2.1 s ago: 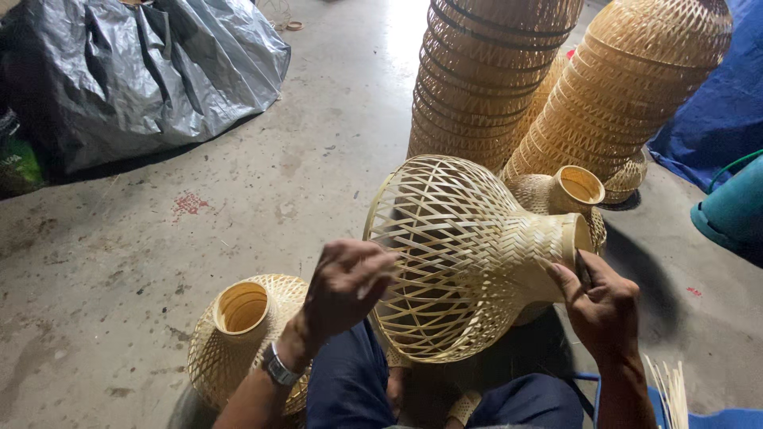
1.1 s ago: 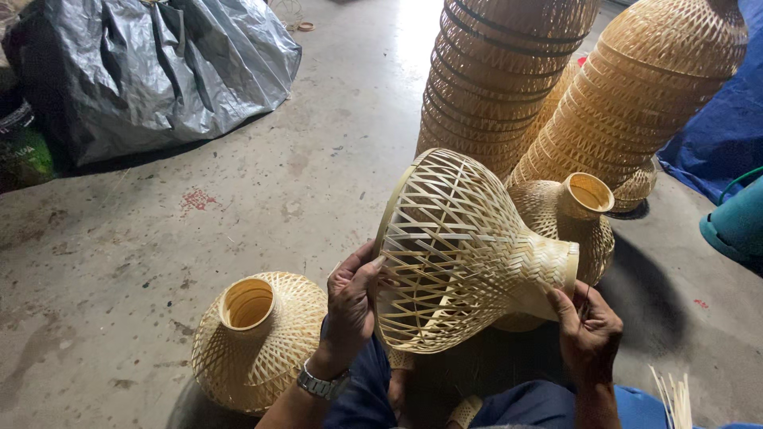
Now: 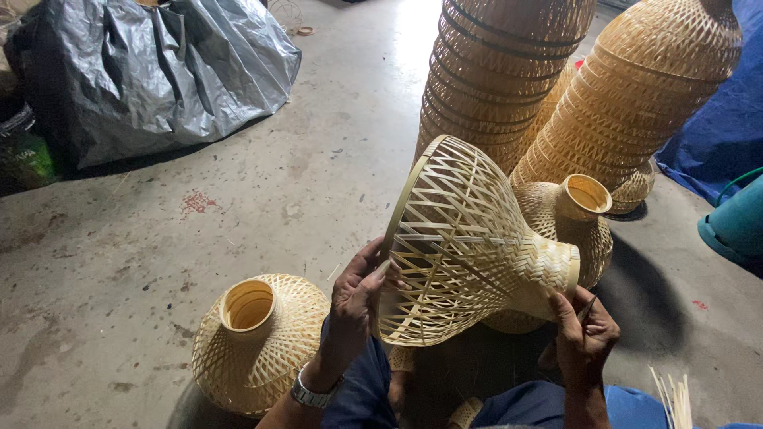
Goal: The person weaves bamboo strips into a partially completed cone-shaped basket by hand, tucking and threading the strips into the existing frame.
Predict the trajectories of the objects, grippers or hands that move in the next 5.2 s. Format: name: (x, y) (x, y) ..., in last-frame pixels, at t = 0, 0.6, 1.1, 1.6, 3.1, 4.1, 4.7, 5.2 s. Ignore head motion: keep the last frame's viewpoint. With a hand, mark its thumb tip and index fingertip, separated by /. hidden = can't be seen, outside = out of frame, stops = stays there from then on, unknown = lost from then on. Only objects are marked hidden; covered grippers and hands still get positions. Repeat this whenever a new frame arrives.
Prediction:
left hand: (379, 272)/(387, 237) (379, 261)/(386, 241) (383, 257)/(387, 252) (378, 257)/(386, 242) (375, 261)/(384, 245) (376, 258)/(384, 241) (378, 270)/(390, 241) (399, 280)/(391, 265)
right hand: (558, 295)/(562, 283) (558, 294)/(562, 281) (551, 296)/(554, 283) (551, 297)/(555, 282) (549, 298)/(551, 284) (548, 276)/(546, 269) (564, 269)/(564, 261) (575, 279)/(580, 266)

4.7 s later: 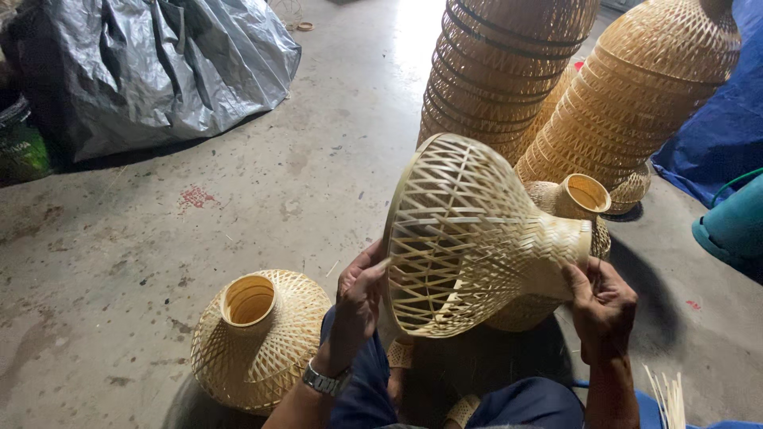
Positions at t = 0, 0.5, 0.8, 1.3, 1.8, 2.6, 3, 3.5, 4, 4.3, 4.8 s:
cone-shaped woven bamboo basket: (479, 236) (483, 232) (484, 234) (484, 234) (487, 234) (486, 240) (481, 252) (465, 269) (463, 265) (465, 262) (461, 270)
left hand: (381, 265)/(392, 236) (402, 275)/(394, 261) (401, 283)/(399, 266) (393, 284)/(394, 270) (411, 282)/(413, 268) (407, 282)/(416, 267) (358, 259)/(378, 252) (383, 265)/(390, 256) (375, 268)/(384, 261) (375, 267)/(384, 260) (381, 256)/(389, 254)
right hand: (565, 266)/(565, 258) (576, 276)/(581, 263) (576, 277)/(580, 265) (574, 277)/(579, 266) (573, 268)/(579, 258) (560, 258)/(576, 244) (567, 276)/(570, 268) (542, 301)/(540, 294) (542, 307)/(544, 299) stops

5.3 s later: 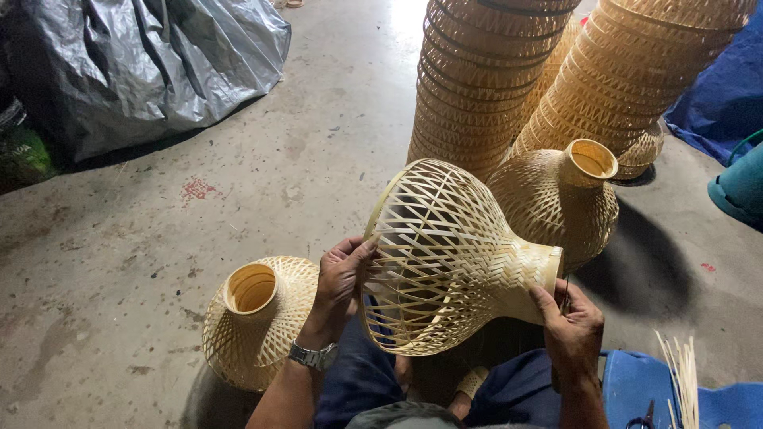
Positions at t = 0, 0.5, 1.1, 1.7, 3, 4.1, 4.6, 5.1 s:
cone-shaped woven bamboo basket: (453, 261) (455, 246) (458, 256) (445, 269) (437, 271) (437, 270) (452, 250) (463, 247)
knife with wooden handle: hidden hidden hidden (529, 368) (521, 368) (520, 366) (534, 365) (560, 350)
left hand: (367, 241)/(376, 239) (359, 241)/(377, 235) (361, 248)/(368, 240) (373, 240)/(385, 233) (375, 251)/(380, 237) (384, 236)/(389, 229) (376, 241)/(383, 234) (371, 244)/(381, 238)
right hand: (537, 288)/(537, 277) (545, 292)/(550, 283) (539, 309)/(543, 299) (510, 348)/(504, 349) (503, 349)/(496, 346) (500, 346)/(493, 347) (520, 333)/(515, 325) (545, 304)/(541, 291)

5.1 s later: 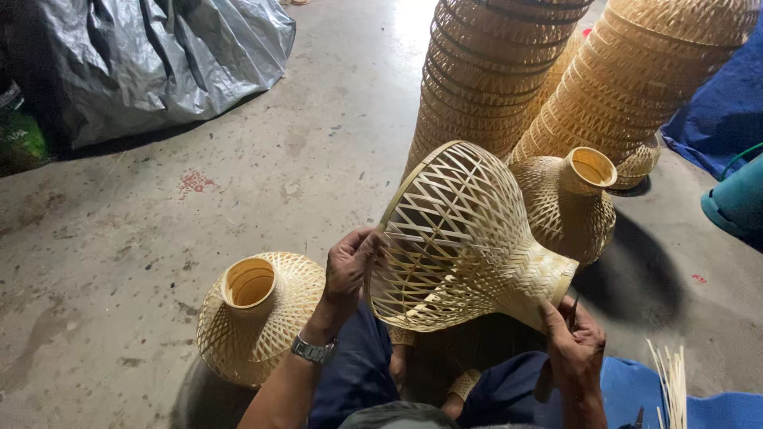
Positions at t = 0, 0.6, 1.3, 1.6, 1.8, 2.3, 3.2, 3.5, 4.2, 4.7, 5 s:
cone-shaped woven bamboo basket: (465, 244) (456, 252) (469, 236) (474, 225) (467, 229) (453, 227) (437, 216) (436, 218) (435, 222) (446, 223) (427, 221)
knife with wooden handle: (558, 348) (552, 346) hidden hidden hidden (558, 346) (505, 316) (503, 316) (499, 324) (509, 315) (557, 340)
left hand: (374, 238)/(385, 233) (384, 237)/(384, 229) (385, 255)/(385, 245) (372, 257)/(384, 242) (375, 234)/(386, 222) (381, 240)/(388, 229) (382, 238)/(388, 226) (384, 242)/(389, 226) (380, 242)/(383, 229) (382, 238)/(388, 224) (367, 233)/(372, 220)
right hand: (544, 303)/(540, 290) (537, 307)/(533, 292) (549, 291)/(546, 280) (556, 294)/(553, 286) (550, 297)/(548, 289) (553, 293)/(552, 285) (423, 282)/(442, 232) (417, 280)/(425, 233) (436, 270)/(436, 243) (447, 264)/(441, 242) (500, 253)/(504, 224)

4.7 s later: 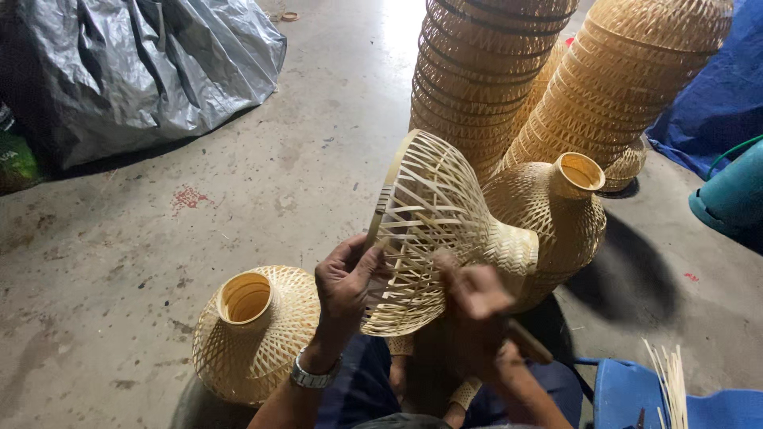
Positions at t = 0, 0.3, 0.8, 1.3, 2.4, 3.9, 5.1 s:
cone-shaped woven bamboo basket: (439, 234) (420, 232) (415, 226) (407, 235) (408, 227) (421, 217) (431, 219)
knife with wooden handle: (503, 324) (552, 347) (510, 324) (511, 310) (505, 314) (525, 300) (531, 306)
left hand: (376, 250)/(382, 236) (361, 246)/(366, 233) (341, 242)/(346, 231) (339, 242)/(345, 231) (319, 241)/(328, 229) (327, 249)/(331, 229) (340, 237)/(347, 216)
right hand: (441, 275)/(433, 253) (492, 262)/(495, 233) (427, 286)/(436, 234) (433, 284)/(419, 248) (422, 278)/(418, 239) (509, 257)/(506, 248) (510, 264)/(508, 260)

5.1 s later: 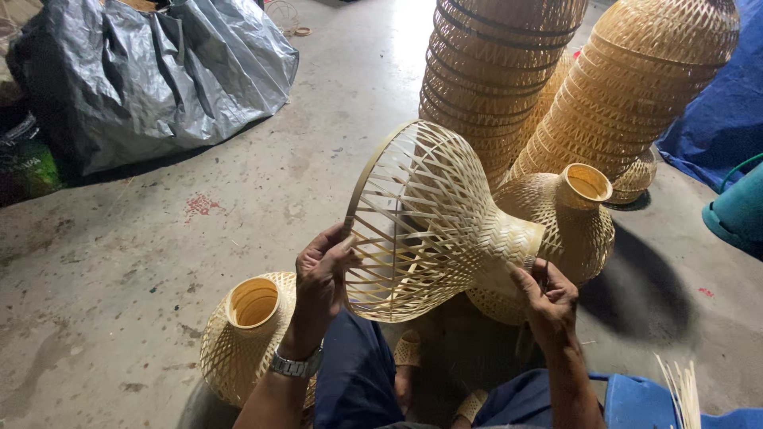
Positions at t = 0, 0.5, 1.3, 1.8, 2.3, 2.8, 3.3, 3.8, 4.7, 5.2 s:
cone-shaped woven bamboo basket: (434, 224) (439, 222) (436, 229) (434, 235) (433, 230) (424, 226) (418, 227) (422, 232) (413, 229) (412, 228)
knife with wooden handle: (534, 312) (539, 311) (539, 315) (537, 316) (539, 320) (451, 312) (447, 312) (452, 298) (519, 298) (515, 301)
left hand: (344, 241)/(351, 221) (386, 261)/(364, 235) (349, 215)/(356, 214) (352, 216)/(353, 210) (356, 226)/(364, 214) (365, 239)/(371, 222) (359, 240)/(366, 223) (356, 245)/(363, 227) (336, 246)/(332, 215) (335, 238)/(332, 227)
right hand: (513, 270)/(511, 266) (518, 267)/(517, 266) (518, 280)/(516, 269) (510, 284)/(508, 277) (514, 280)/(532, 265) (425, 280)/(434, 264) (411, 285)/(418, 270) (416, 274)/(424, 254) (489, 269)/(497, 276) (487, 275)/(490, 263)

